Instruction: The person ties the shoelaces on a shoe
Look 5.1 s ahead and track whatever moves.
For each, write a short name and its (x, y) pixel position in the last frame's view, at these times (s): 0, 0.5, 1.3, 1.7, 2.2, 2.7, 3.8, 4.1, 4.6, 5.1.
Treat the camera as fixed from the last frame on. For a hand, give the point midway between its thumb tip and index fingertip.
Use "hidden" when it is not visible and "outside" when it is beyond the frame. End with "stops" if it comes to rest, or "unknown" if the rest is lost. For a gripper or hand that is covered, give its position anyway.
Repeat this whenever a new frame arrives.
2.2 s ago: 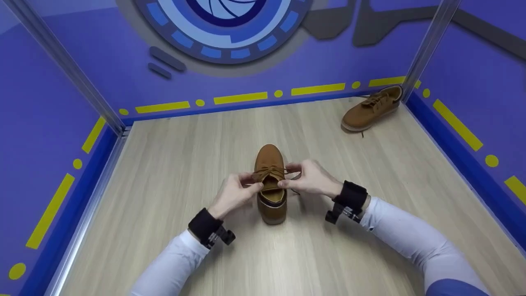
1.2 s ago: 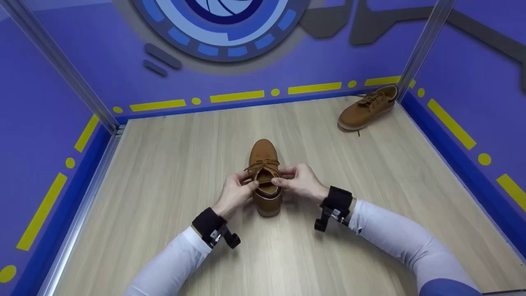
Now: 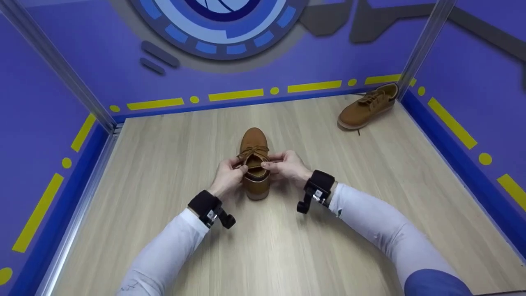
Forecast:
brown lace-up shoe: (255, 163) (249, 152) (243, 140) stops
brown lace-up shoe: (368, 107) (368, 107) (368, 107) (368, 107) (368, 107) (368, 107) (366, 108) (365, 108) (367, 111) (359, 114)
left hand: (250, 165) (244, 155) (238, 143) (237, 142) (234, 145) (247, 167) (268, 198) (270, 202) stops
right hand: (266, 165) (260, 153) (252, 141) (251, 140) (254, 140) (277, 135) (371, 104) (372, 105) (376, 111) (359, 110)

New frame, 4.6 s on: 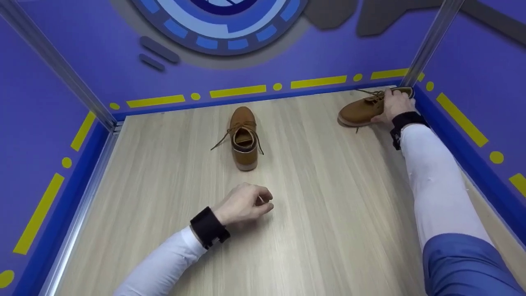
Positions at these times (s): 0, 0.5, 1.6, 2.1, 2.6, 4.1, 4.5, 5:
brown lace-up shoe: (373, 108) (365, 111) (312, 170) (297, 190) (294, 190) (296, 192) (297, 195) (300, 196)
left hand: (275, 206) (276, 205) (307, 161) (294, 185) (288, 181) (284, 162) (283, 159) (286, 154)
right hand: (382, 107) (366, 107) (300, 147) (282, 172) (308, 175) (307, 172) (305, 165) (313, 150)

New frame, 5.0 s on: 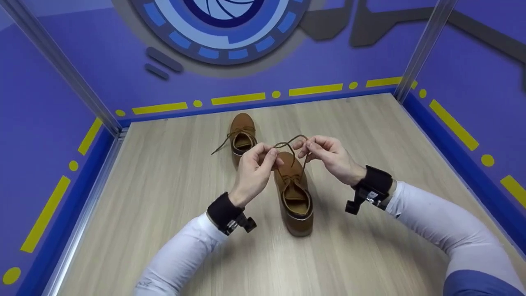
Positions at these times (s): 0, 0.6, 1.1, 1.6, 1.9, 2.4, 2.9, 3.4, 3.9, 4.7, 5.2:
left hand: (281, 155) (285, 149) (298, 154) (303, 161) (300, 157) (294, 156) (293, 154) (293, 157) (296, 157) (294, 155) (288, 144)
right hand: (308, 152) (302, 145) (297, 144) (291, 146) (294, 148) (306, 163) (308, 167) (299, 168) (297, 171) (297, 157) (315, 136)

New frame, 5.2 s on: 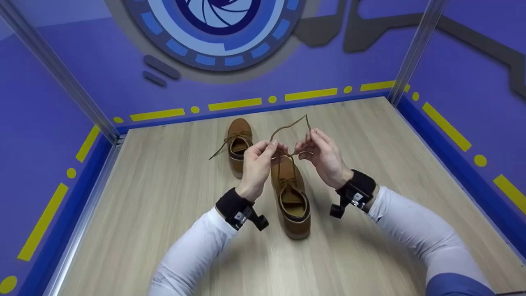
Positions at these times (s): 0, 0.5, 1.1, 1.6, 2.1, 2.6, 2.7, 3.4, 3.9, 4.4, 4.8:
left hand: (284, 147) (275, 137) (266, 144) (261, 145) (256, 148) (255, 151) (254, 152) (250, 157) (242, 161) (230, 167) (223, 168)
right hand: (310, 140) (322, 131) (327, 134) (330, 134) (337, 134) (347, 135) (348, 135) (355, 136) (363, 137) (363, 142) (367, 143)

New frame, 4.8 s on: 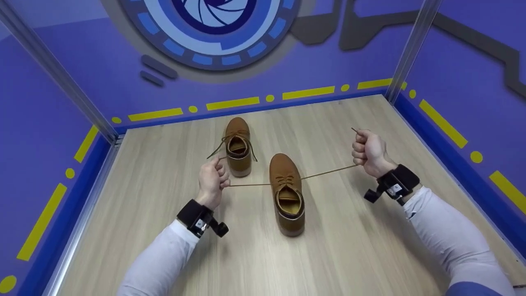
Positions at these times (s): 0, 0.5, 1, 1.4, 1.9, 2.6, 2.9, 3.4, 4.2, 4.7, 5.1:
left hand: (220, 167) (222, 168) (262, 170) (280, 192) (280, 195) (279, 199) (284, 193) (287, 179) stops
right hand: (363, 141) (363, 141) (325, 159) (302, 186) (302, 186) (305, 190) (304, 191) (305, 191) (310, 187) (310, 162) (305, 146)

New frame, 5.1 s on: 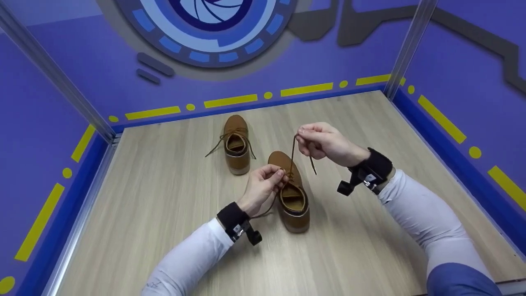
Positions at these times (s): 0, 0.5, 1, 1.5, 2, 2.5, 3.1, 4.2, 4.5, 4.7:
right hand: (304, 143) (288, 120) (256, 130) (245, 160) (281, 167) (288, 175) stops

